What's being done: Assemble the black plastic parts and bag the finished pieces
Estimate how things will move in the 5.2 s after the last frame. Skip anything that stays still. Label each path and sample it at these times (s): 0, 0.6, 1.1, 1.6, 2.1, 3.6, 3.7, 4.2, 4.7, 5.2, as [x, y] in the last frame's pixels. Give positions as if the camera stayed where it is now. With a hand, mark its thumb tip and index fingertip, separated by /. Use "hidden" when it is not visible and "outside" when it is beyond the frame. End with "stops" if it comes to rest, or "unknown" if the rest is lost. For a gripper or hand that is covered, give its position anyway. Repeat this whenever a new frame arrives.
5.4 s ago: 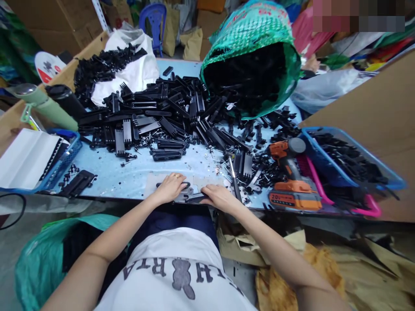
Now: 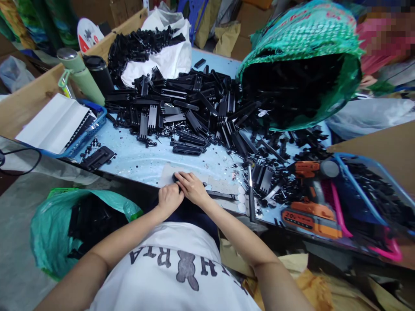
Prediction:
black hinged plastic piece: [180, 181] [190, 185] [187, 186] [198, 241] [193, 182] [188, 160] stops
long black plastic bar: [217, 195] [207, 192] [208, 194] [219, 252] [199, 189] hidden hidden hidden hidden hidden
black toothed plastic plate: hidden hidden hidden hidden [194, 123] [207, 186] [205, 183] [208, 185] [206, 179] [199, 190]
black toothed plastic plate: hidden hidden hidden hidden hidden hidden [186, 180] [199, 174] [205, 173] hidden
left hand: [177, 188]/[174, 191] [199, 196]/[200, 184] [197, 197]/[198, 181] [195, 237]/[202, 234] [193, 187]/[194, 176] [160, 167]/[167, 166] [176, 177]/[186, 176] [196, 179]/[201, 169] [201, 174]/[207, 165] [195, 185]/[204, 183]
right hand: [179, 186]/[174, 176] [205, 196]/[203, 184] [207, 196]/[208, 186] [221, 241]/[206, 229] [200, 137]/[199, 135] [212, 190]/[205, 179] [208, 188]/[203, 178] [206, 181]/[203, 168] [203, 185]/[207, 168] [251, 156]/[256, 147]

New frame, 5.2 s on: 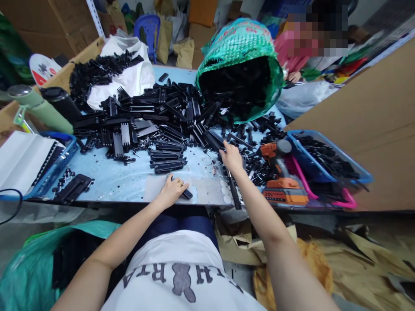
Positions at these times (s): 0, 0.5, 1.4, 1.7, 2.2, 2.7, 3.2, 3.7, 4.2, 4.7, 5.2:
black toothed plastic plate: [185, 193] [173, 187] [168, 191] [172, 187] [172, 187] [172, 187] [171, 187] [172, 187] [166, 188] [169, 188] [179, 188]
long black plastic bar: [216, 140] [219, 141] [196, 193] [195, 194] [184, 196] [184, 196] [184, 196] [184, 196] [184, 196] [184, 196] [186, 200]
left hand: [178, 189]/[187, 186] [179, 192]/[182, 184] [188, 203]/[181, 191] [154, 166]/[155, 160] [135, 153]/[136, 151] [152, 178]/[153, 174] [156, 186]/[161, 183] [157, 188]/[162, 184] [158, 193]/[159, 184] [163, 196]/[160, 203] [178, 198]/[174, 187]
right hand: [222, 150]/[224, 141] [223, 155]/[226, 150] [196, 197]/[198, 192] [198, 192]/[199, 187] [213, 166]/[211, 164] [192, 186]/[188, 185] [189, 189]/[184, 189] [188, 190]/[182, 186] [177, 195]/[171, 185] [159, 194]/[155, 185] [181, 198]/[178, 183]

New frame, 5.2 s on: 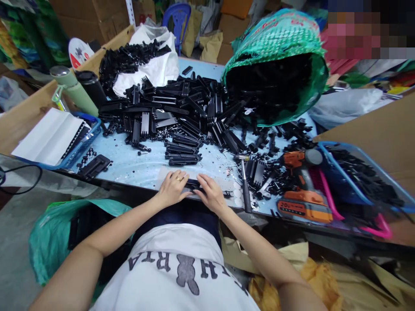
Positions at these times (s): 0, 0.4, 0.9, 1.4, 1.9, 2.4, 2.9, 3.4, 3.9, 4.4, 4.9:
black toothed plastic plate: [191, 183] [190, 183] [191, 182] [193, 178] [192, 172] [190, 183] [188, 226] [203, 208] [177, 163] [170, 166] [170, 166]
long black plastic bar: [209, 192] [207, 187] [208, 188] [215, 183] [214, 185] [213, 188] [213, 232] [213, 212] hidden hidden hidden
left hand: [189, 193]/[187, 181] [195, 196]/[194, 182] [195, 194]/[194, 177] [196, 188]/[194, 175] [196, 180]/[194, 171] [190, 188]/[192, 182] [184, 220]/[180, 218] [195, 221]/[202, 191] [182, 173]/[182, 157] [140, 137]/[136, 131] [111, 134]/[109, 131]
right hand: [193, 192]/[191, 178] [202, 195]/[198, 184] [201, 191]/[207, 183] [201, 185]/[196, 173] [196, 179]/[197, 171] [203, 201]/[216, 190] [220, 250]/[221, 226] [198, 178]/[193, 170] [190, 139]/[198, 135] [192, 129]/[194, 128] [206, 145]/[209, 143]

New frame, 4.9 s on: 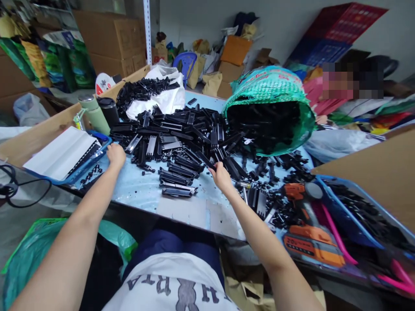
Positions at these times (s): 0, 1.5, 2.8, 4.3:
black toothed plastic plate: [206, 162] [205, 200] [198, 200] [187, 209]
black toothed plastic plate: hidden [182, 196] [192, 198] hidden
left hand: [121, 151]/[119, 149] [183, 201]/[186, 195] [190, 204]/[194, 194] [203, 225]/[199, 211]
right hand: [210, 170]/[213, 168] [206, 204]/[206, 193] [196, 208]/[194, 193] [208, 223]/[208, 221]

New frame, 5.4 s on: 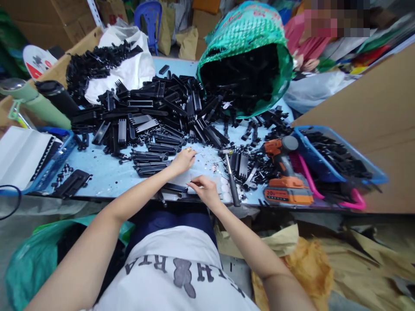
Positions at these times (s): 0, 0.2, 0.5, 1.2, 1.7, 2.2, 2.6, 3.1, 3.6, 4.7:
black toothed plastic plate: [175, 187] [172, 186] [170, 186] [171, 187] [176, 190] [176, 212] [166, 230] [167, 198] [168, 235] [153, 183]
long black plastic bar: [189, 200] [189, 200] [189, 200] [189, 200] [189, 199] [194, 215] [183, 234] [193, 194] [188, 244] hidden
left hand: [193, 157]/[196, 154] [161, 167]/[164, 163] [150, 181]/[151, 184] [154, 185]/[160, 179] [183, 202]/[184, 186] [174, 205]/[170, 204] [161, 209]/[161, 217] [163, 188]/[156, 195] [156, 234]/[165, 232] [181, 161]/[171, 149]
right hand: [190, 183]/[191, 184] [187, 186]/[188, 190] [186, 190]/[188, 194] [186, 195]/[182, 185] [187, 202]/[185, 186] [195, 220]/[203, 209] [186, 212]/[188, 220] [166, 208]/[170, 193] [185, 241]/[186, 231] [267, 153]/[271, 160]

